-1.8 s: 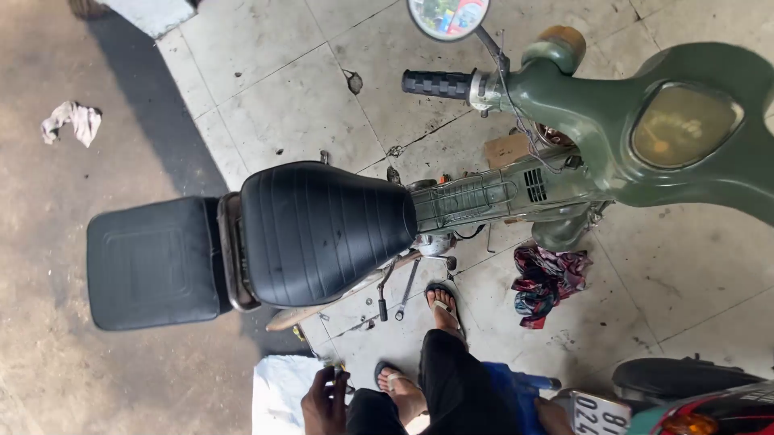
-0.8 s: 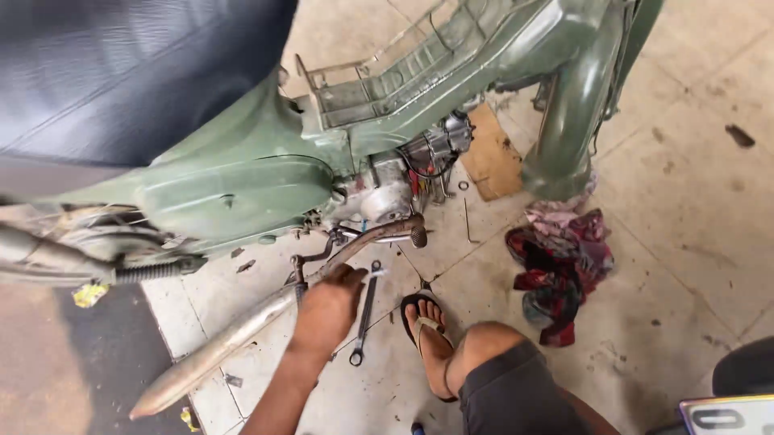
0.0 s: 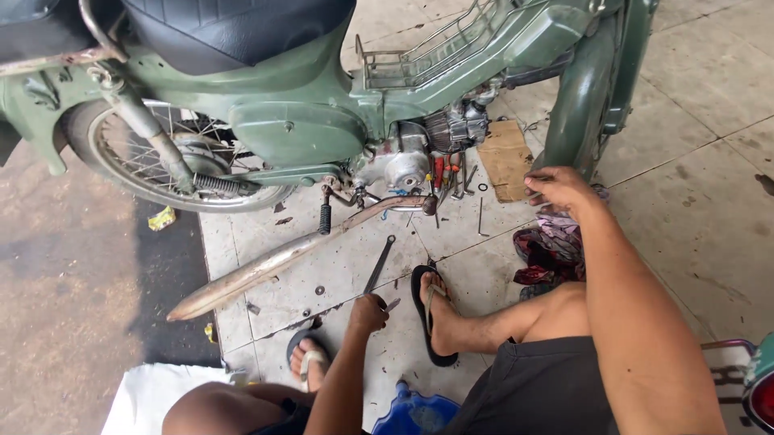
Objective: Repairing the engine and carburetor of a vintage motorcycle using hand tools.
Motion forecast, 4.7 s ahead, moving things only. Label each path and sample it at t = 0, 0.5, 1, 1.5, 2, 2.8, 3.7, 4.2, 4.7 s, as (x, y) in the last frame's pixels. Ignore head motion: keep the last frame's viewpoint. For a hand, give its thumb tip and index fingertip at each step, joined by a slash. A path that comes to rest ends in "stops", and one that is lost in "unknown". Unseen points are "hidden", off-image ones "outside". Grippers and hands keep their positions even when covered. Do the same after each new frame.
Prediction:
rusty chrome exhaust pipe: (296, 250) (296, 250) (297, 234) (315, 231) (331, 223) (309, 257) stops
small crumpled silver tube: (392, 304) (412, 329) stops
left hand: (384, 319)/(385, 314) (399, 331)/(395, 327) (280, 279)/(272, 278) (276, 257)/(274, 250) (319, 228)/(318, 219) (371, 194)/(364, 194) (369, 191)/(363, 195) (368, 193)/(361, 197) (373, 195)/(370, 192)
right hand: (525, 179)/(527, 174) (449, 209)/(450, 217) (426, 220)/(424, 227) (436, 206)/(439, 216) (484, 163)/(474, 166) (461, 127)/(465, 124) (465, 129)/(469, 126) (478, 129)/(476, 125) (509, 200)/(502, 199)

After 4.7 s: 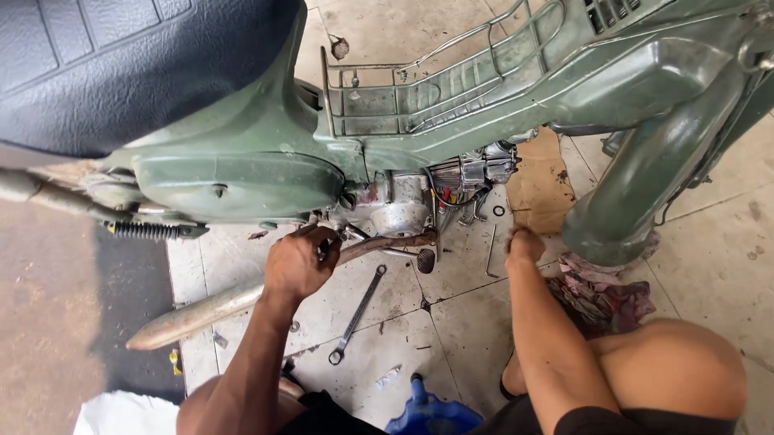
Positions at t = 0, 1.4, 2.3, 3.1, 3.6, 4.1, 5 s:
L-shaped metal socket wrench: hidden hidden (480, 237) (509, 174) (515, 165) (516, 165) (494, 186)
left hand: (335, 252)/(333, 241) (396, 235)/(392, 228) (425, 245)/(420, 244) (450, 173)/(451, 172) (449, 188)/(465, 146) (470, 165)/(449, 197) (446, 184)/(468, 155)
right hand: (522, 230)/(515, 230) (443, 254)/(445, 246) (483, 229)/(486, 228) (512, 172)/(506, 176) (502, 153)/(504, 180) (507, 166)/(501, 166) (497, 177)/(486, 176)

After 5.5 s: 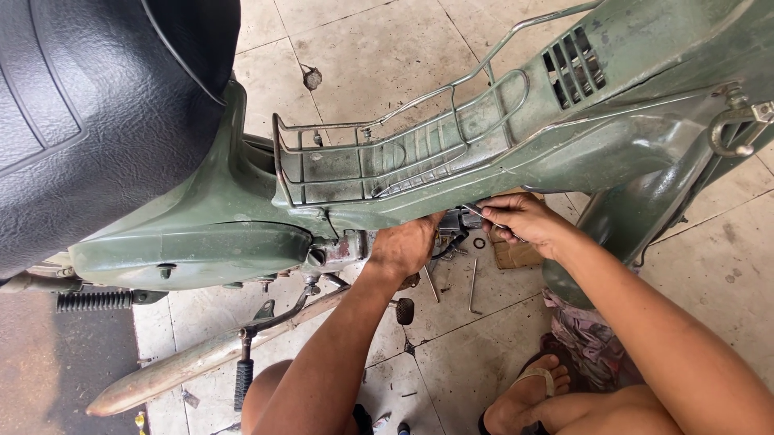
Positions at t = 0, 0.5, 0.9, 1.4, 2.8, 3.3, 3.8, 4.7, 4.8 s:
L-shaped metal socket wrench: (486, 217) (529, 219) (498, 217) (498, 210) (487, 215) (469, 241) (488, 235) (500, 236) (504, 231)
left hand: (422, 234)/(447, 204) (463, 225)/(450, 228) (445, 241)/(457, 199) (434, 246)/(436, 231) (429, 233)/(451, 204) (422, 235)/(447, 209) (449, 216)/(436, 220) (453, 247)/(449, 254) (456, 240)/(455, 239)
right hand: (487, 211)/(477, 206) (520, 214)/(513, 220) (494, 205)/(483, 211) (484, 209)/(481, 213) (486, 213)/(477, 220) (467, 220)/(461, 228) (486, 222)/(479, 224) (494, 224)/(488, 224) (499, 221)/(494, 217)

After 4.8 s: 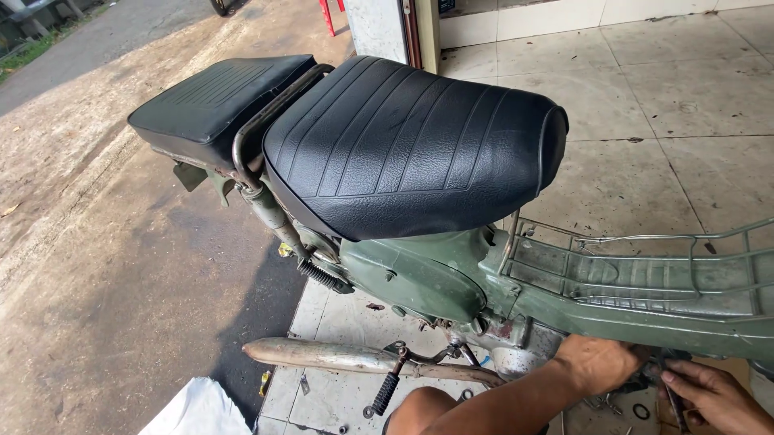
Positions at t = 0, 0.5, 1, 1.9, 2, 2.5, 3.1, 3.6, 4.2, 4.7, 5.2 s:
L-shaped metal socket wrench: (670, 391) (680, 408) (682, 392) (630, 389) (632, 393) (664, 385) (612, 369) (612, 367) (638, 383) (611, 367) (621, 367)
left hand: (623, 366)/(620, 366) (643, 342)/(655, 324) (616, 330)/(629, 324) (613, 321)/(607, 307) (613, 322)/(608, 310) (617, 328)/(612, 321) (617, 336)/(625, 331) (611, 334)/(618, 327) (641, 346)/(642, 340) (615, 336)/(627, 322) (612, 325)/(620, 312)
right hand: (667, 377)/(660, 370) (676, 381)/(657, 393) (677, 384)/(663, 389) (647, 383)/(630, 385) (636, 384)/(622, 384) (675, 390)/(659, 399) (609, 360)/(606, 357) (623, 368)/(612, 366) (639, 384)/(625, 374) (623, 365)/(612, 360) (632, 366)/(623, 366)

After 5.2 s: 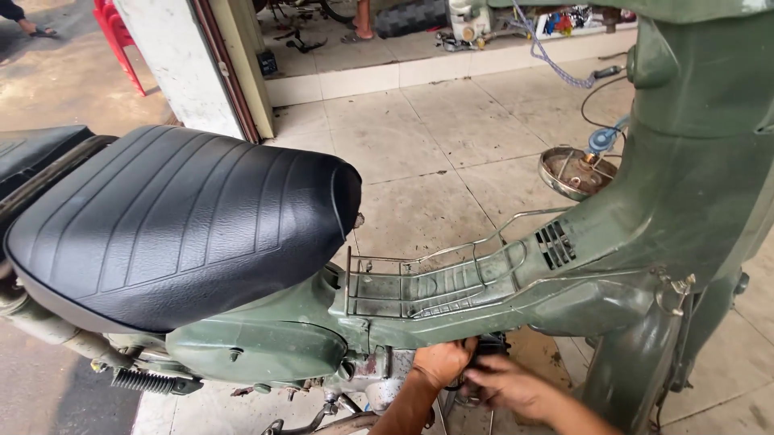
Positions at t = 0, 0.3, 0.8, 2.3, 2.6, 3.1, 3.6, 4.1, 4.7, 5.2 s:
L-shaped metal socket wrench: (469, 377) (512, 350) (507, 360) (509, 350) (504, 354) (507, 376) (506, 362) (515, 350) (527, 367) (529, 357)
left hand: (457, 340)/(459, 327) (458, 350)/(460, 347) (462, 339)/(464, 337) (460, 336)/(464, 336) (462, 337)/(467, 336) (462, 347)/(471, 339) (464, 342)/(471, 337) (479, 383)/(476, 368) (476, 352)/(477, 344) (475, 356)/(482, 339)
right hand: (476, 373)/(471, 375) (506, 350)/(503, 355) (505, 356)/(505, 367) (503, 350)/(495, 355) (495, 346)/(489, 350) (485, 338)/(498, 349) (509, 355)/(501, 359) (504, 347)/(497, 346) (521, 364)/(511, 365) (532, 359)/(524, 362)

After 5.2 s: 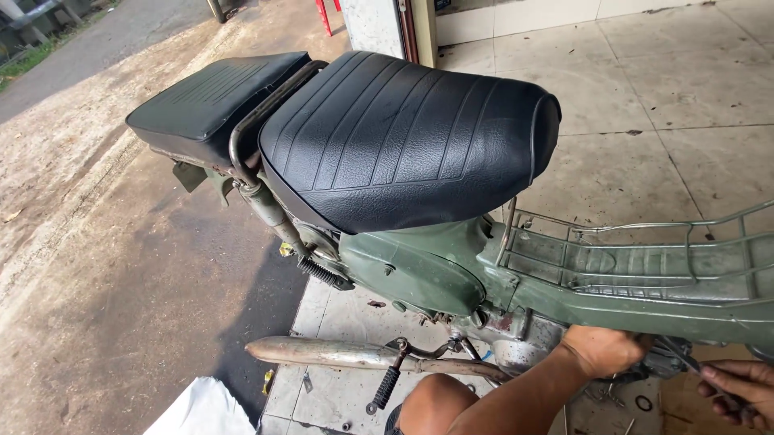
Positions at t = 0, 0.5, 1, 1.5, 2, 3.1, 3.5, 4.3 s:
L-shaped metal socket wrench: (699, 369) (677, 373) (662, 368) (589, 349) (666, 348) (659, 360) (608, 361) (641, 379)
left hand: (630, 341)/(644, 326) (620, 331)/(626, 323) (617, 320)/(622, 318) (618, 325)/(612, 315) (615, 318)/(619, 305) (607, 314)/(610, 314) (607, 314)/(613, 315) (610, 325)/(614, 324)
right hand: (703, 372)/(687, 371) (666, 357)/(655, 366) (655, 356)/(651, 368) (595, 339)/(597, 337) (648, 339)/(642, 340) (655, 361)/(646, 352) (614, 358)/(613, 353) (635, 377)/(627, 370)

